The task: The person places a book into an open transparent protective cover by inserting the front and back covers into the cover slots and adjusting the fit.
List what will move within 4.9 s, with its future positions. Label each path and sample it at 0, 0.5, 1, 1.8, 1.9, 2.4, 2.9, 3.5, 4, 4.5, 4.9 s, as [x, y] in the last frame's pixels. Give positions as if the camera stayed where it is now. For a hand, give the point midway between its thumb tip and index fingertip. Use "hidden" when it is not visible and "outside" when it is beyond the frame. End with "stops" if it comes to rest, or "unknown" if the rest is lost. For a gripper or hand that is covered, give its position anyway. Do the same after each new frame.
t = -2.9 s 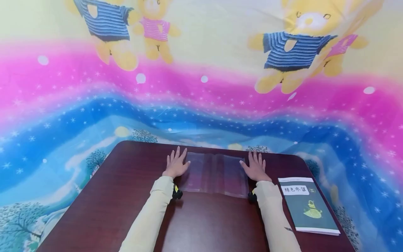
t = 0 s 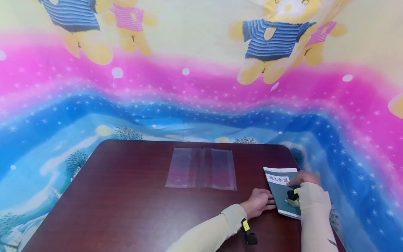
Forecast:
green paperback book: [285, 192] [286, 191] [282, 189] [266, 180] [262, 180] [247, 176] [233, 170] [218, 164] [215, 162] stops
left hand: [275, 196] [276, 196] [267, 191] [252, 183] [249, 182] [236, 178] [223, 173] [209, 168] [206, 167] [206, 169] [206, 170]

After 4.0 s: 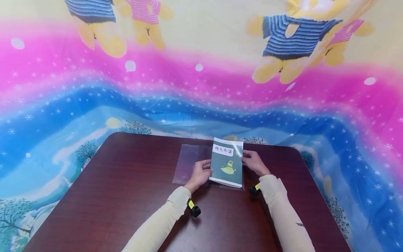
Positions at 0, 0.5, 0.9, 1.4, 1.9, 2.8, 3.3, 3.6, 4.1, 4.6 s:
left hand: [214, 166] [214, 168] [215, 169] [214, 169] [216, 171] [214, 178] [215, 178] [215, 179] [216, 179] [215, 169]
right hand: [242, 154] [242, 157] [243, 157] [243, 158] stops

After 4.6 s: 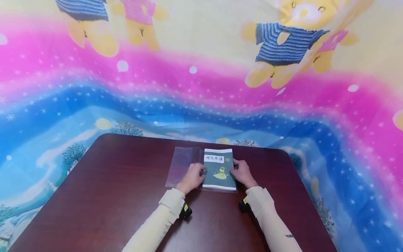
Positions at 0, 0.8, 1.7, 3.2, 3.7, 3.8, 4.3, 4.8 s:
left hand: [208, 171] [191, 162] stops
right hand: [233, 163] [228, 154] [216, 154] [208, 159] [207, 158] [206, 158] [205, 160] [201, 163]

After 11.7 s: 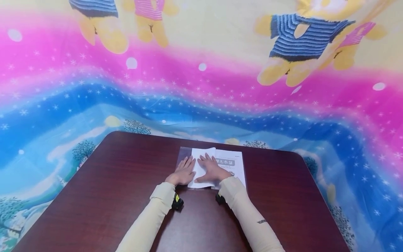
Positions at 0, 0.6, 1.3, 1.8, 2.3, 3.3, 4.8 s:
right hand: [198, 170] [198, 170] [205, 167] [211, 168] unknown

